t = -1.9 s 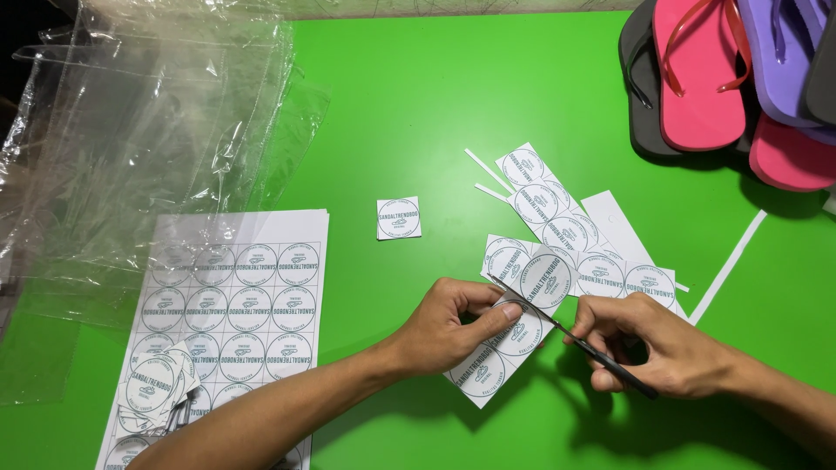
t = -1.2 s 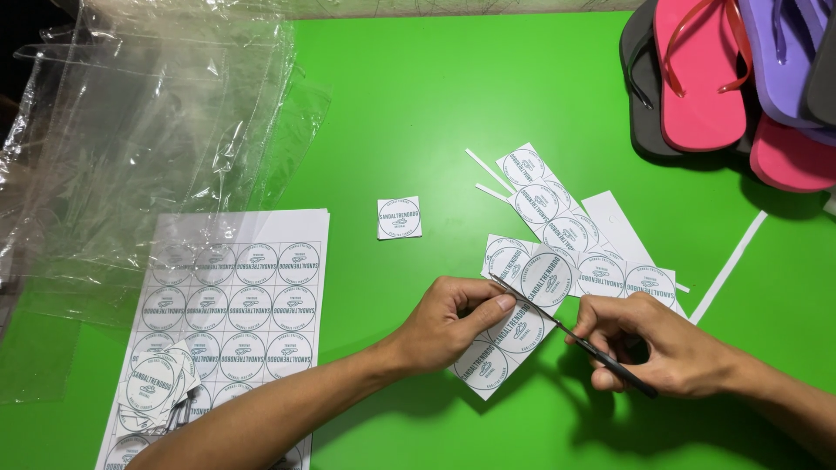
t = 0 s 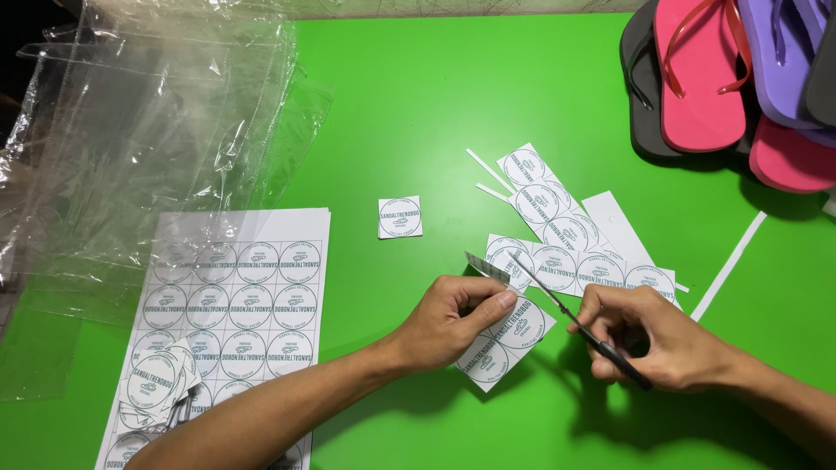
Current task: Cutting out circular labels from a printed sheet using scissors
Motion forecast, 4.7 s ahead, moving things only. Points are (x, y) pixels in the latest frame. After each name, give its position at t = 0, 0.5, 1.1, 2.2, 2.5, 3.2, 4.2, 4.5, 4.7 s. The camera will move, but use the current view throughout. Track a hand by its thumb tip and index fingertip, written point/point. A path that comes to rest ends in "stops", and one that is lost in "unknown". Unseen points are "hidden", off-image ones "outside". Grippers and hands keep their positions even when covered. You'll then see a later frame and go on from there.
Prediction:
black scissors: (577, 322) (587, 306) (616, 298) (572, 335) (572, 335) (569, 333) stops
short printed label piece: (504, 343) (517, 353) (506, 280) (517, 289) (517, 290) (516, 289) (505, 302) (498, 308) (498, 308)
left hand: (514, 301)/(513, 326) (531, 327)/(537, 337) (511, 298)/(525, 287) (523, 305)/(531, 311) stops
right hand: (588, 372)/(590, 344) (563, 354)/(585, 322) (621, 358)/(583, 295) (574, 384)/(575, 342) (574, 384)/(577, 342) (575, 384)/(579, 345) stops

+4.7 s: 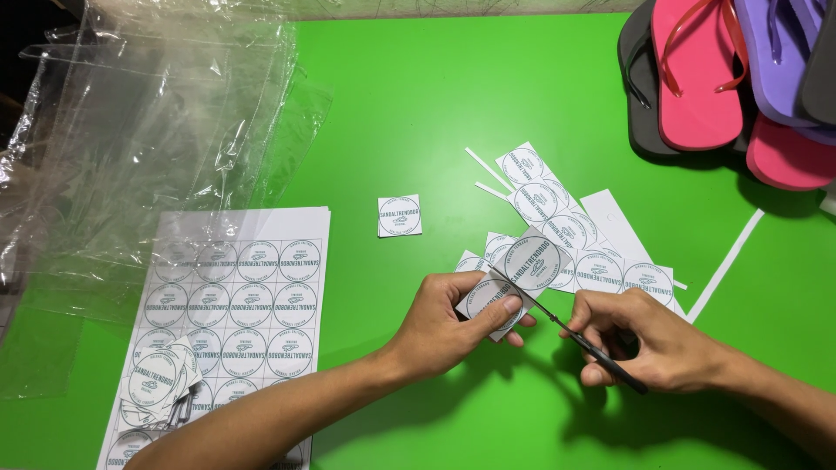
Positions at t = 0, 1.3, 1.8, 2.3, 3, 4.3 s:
black scissors: (566, 328) (566, 327) (567, 328) (566, 327) (618, 225) (709, 209)
short printed label piece: (496, 305) (496, 304) (496, 304) (495, 304) (455, 254) (465, 229)
square label with round logo: hidden (532, 259) (528, 259) (519, 259) (476, 283) (476, 283)
left hand: (517, 304)/(527, 303) (505, 289)/(501, 313) (504, 289)/(498, 315) (505, 290)/(501, 312) (450, 240)/(458, 256) (443, 229)/(451, 211)
right hand: (577, 380)/(580, 348) (575, 379)/(581, 344) (576, 380)/(584, 347) (575, 379)/(583, 346) (618, 278)/(628, 233) (747, 227)/(737, 199)

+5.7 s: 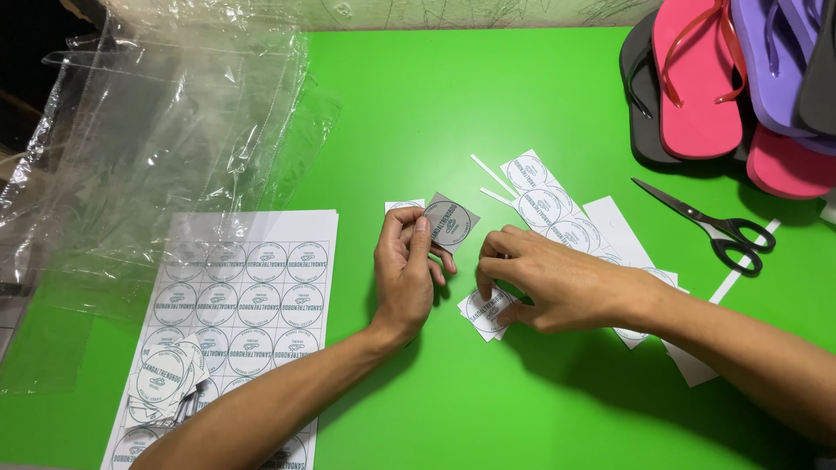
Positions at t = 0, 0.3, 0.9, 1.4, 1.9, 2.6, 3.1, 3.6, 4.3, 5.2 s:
short printed label piece: (449, 222) (452, 224) (466, 230) (489, 247) (489, 248) (471, 231) (473, 233) (474, 233) (478, 241) (489, 240)
square label with round logo: (513, 256) (513, 256) (513, 256) (513, 256) (513, 256) (518, 260) (521, 263) (524, 261) (508, 248) (484, 246)
square label with round logo: (487, 315) (487, 315) (493, 288) (493, 244) (490, 249) (471, 231) (473, 234) (474, 234) (478, 242) (488, 241)
square label with round logo: (489, 309) (488, 310) (502, 255) (517, 210) (493, 240) (471, 231) (473, 233) (474, 234) (478, 242) (489, 240)
left hand: (420, 220)/(430, 217) (423, 220)/(433, 217) (439, 225)/(449, 220) (470, 245)/(469, 209) (478, 255)/(469, 209) (458, 240)/(450, 208) (459, 242)/(455, 212) (459, 243)/(455, 213) (470, 249)/(465, 210) (465, 256)/(468, 231)
right hand: (498, 327)/(488, 295) (505, 343)/(491, 279) (503, 269)/(500, 250) (517, 220)/(518, 200) (505, 250)/(502, 209) (530, 279)/(529, 243) (525, 299)/(535, 238) (533, 291)/(538, 242) (529, 221)/(534, 222) (501, 245)/(489, 217)

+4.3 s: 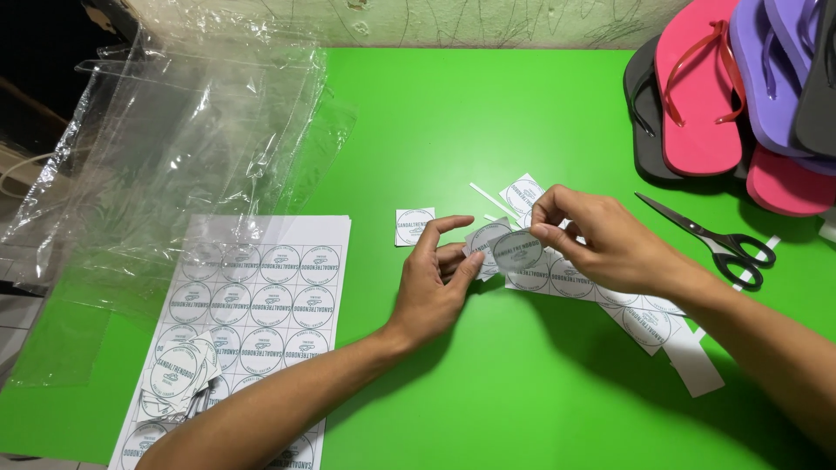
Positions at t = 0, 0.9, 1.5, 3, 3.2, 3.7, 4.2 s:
short printed label piece: (486, 248) (497, 247) (423, 223) hidden hidden hidden hidden
small stack of square labels: (414, 226) (414, 226) (414, 226) (413, 234) (412, 238) (394, 227) (398, 234)
square label with round logo: (517, 251) (497, 247) (423, 223) hidden hidden hidden hidden
square label with round logo: (486, 248) (497, 247) (423, 223) hidden hidden hidden hidden
square label with round logo: (486, 248) (497, 247) (423, 223) hidden hidden hidden hidden
left hand: (478, 255)/(474, 217) (473, 262)/(476, 238) (522, 349)/(515, 346) stops
right hand: (536, 229)/(540, 231) (508, 252)/(497, 225) (434, 213)/(426, 200) (416, 260)/(417, 211) (417, 262)/(413, 212) (434, 232)/(390, 213) (421, 226)/(374, 204)

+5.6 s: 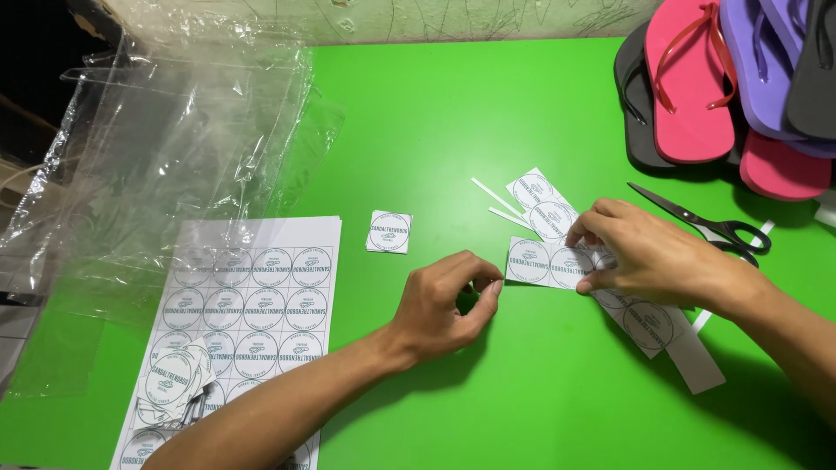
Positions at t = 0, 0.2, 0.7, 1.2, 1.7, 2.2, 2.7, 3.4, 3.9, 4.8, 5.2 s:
black scissors: (703, 223) (703, 223) (703, 223) (703, 223) (707, 229) (705, 223) (659, 261) (607, 327) (599, 321) (598, 338) (597, 340)
strip of four printed labels: (581, 268) (593, 276) (570, 266) (523, 318) (509, 309) (492, 296) (487, 286) (483, 303) (488, 290) (519, 327) (519, 330)
left hand: (496, 286)/(496, 288) (493, 285)/(496, 287) (509, 291)/(515, 255) (515, 292)/(527, 302) (506, 281)/(512, 282) (485, 264)/(477, 274) (489, 259)/(498, 247) (490, 259)/(490, 259) (503, 268)/(510, 259) (541, 312)/(550, 324) (541, 312)/(550, 326)
right hand: (581, 294)/(572, 250) (581, 267)/(588, 259) (580, 270)/(567, 267) (553, 338)/(549, 320) (735, 260)/(737, 225) (753, 248)/(735, 209) (676, 302)/(651, 269) (612, 372)/(601, 337) (594, 368)/(597, 332) (603, 385)/(586, 348) (604, 386)/(586, 351)

